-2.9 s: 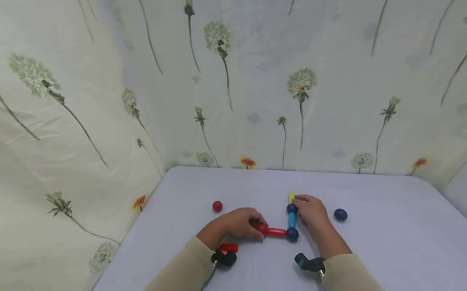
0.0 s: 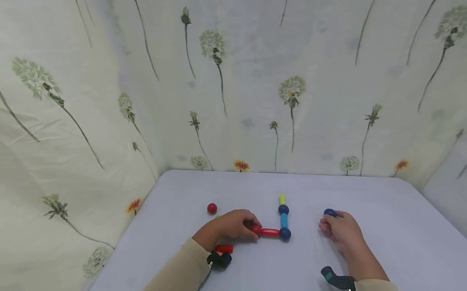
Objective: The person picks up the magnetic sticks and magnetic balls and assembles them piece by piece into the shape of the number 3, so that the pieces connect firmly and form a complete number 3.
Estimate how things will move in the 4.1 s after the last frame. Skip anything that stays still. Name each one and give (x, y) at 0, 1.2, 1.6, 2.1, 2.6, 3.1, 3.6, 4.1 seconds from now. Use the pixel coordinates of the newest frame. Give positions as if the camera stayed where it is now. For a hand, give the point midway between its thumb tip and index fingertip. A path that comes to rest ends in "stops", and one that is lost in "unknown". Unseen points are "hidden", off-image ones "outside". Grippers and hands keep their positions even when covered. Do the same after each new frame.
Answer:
dark blue magnetic ball: (330, 214) (302, 203) (294, 195) (288, 186) (282, 187) stops
right hand: (336, 212) (309, 201) (300, 194) (294, 185) (288, 185) stops

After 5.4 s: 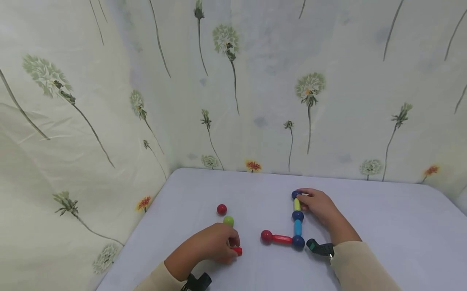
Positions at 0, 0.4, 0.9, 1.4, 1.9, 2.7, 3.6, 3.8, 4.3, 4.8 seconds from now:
red magnetic stick: (235, 251) (236, 250) (236, 250) (239, 250) (244, 234) (261, 201) (276, 197) (280, 196) stops
left hand: (246, 249) (244, 249) (245, 249) (245, 248) (251, 234) (267, 201) (282, 195) (286, 195) (289, 194) (283, 189)

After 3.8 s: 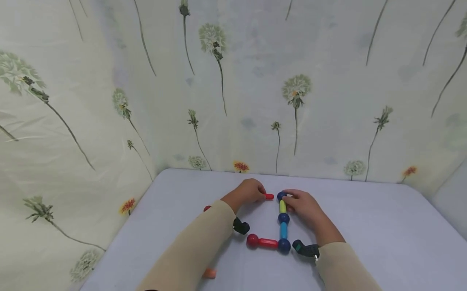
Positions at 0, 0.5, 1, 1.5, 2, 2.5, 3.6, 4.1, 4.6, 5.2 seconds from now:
red magnetic ball: (207, 209) (207, 209) (207, 209) (207, 209) (207, 209) (208, 211) (216, 205) (227, 200) (239, 196) (254, 196)
left hand: (273, 196) (276, 194) (270, 190) (257, 186) (226, 193) (221, 204) (228, 203) (237, 198) (247, 195) (262, 195)

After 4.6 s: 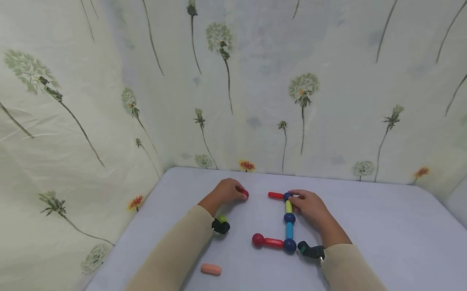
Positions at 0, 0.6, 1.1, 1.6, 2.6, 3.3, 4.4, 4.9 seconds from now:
red magnetic ball: (244, 195) (260, 196) stops
left hand: (253, 194) (268, 194) (271, 193) (271, 194) (268, 201) (231, 256) (223, 264) (223, 266)
right hand: (295, 194) (295, 194) (294, 195) (298, 205) (297, 215) stops

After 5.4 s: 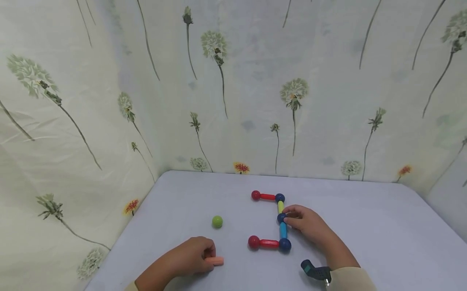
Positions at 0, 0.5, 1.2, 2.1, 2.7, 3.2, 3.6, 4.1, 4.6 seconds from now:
peach magnetic stick: (215, 261) (227, 249) (244, 227) (260, 215) (267, 217) stops
left hand: (222, 259) (237, 247) (253, 229) (269, 217) (274, 217) (275, 215) (268, 209) (249, 207) (228, 204)

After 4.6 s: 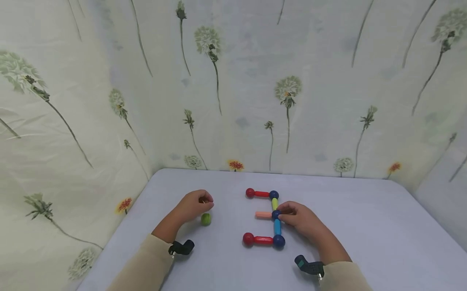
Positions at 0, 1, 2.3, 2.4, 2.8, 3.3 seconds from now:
green magnetic ball: (206, 219) (204, 225) (214, 217) (217, 216) (233, 213) (247, 212)
left hand: (223, 202) (215, 220) (225, 215) (227, 214) (243, 211) (257, 210)

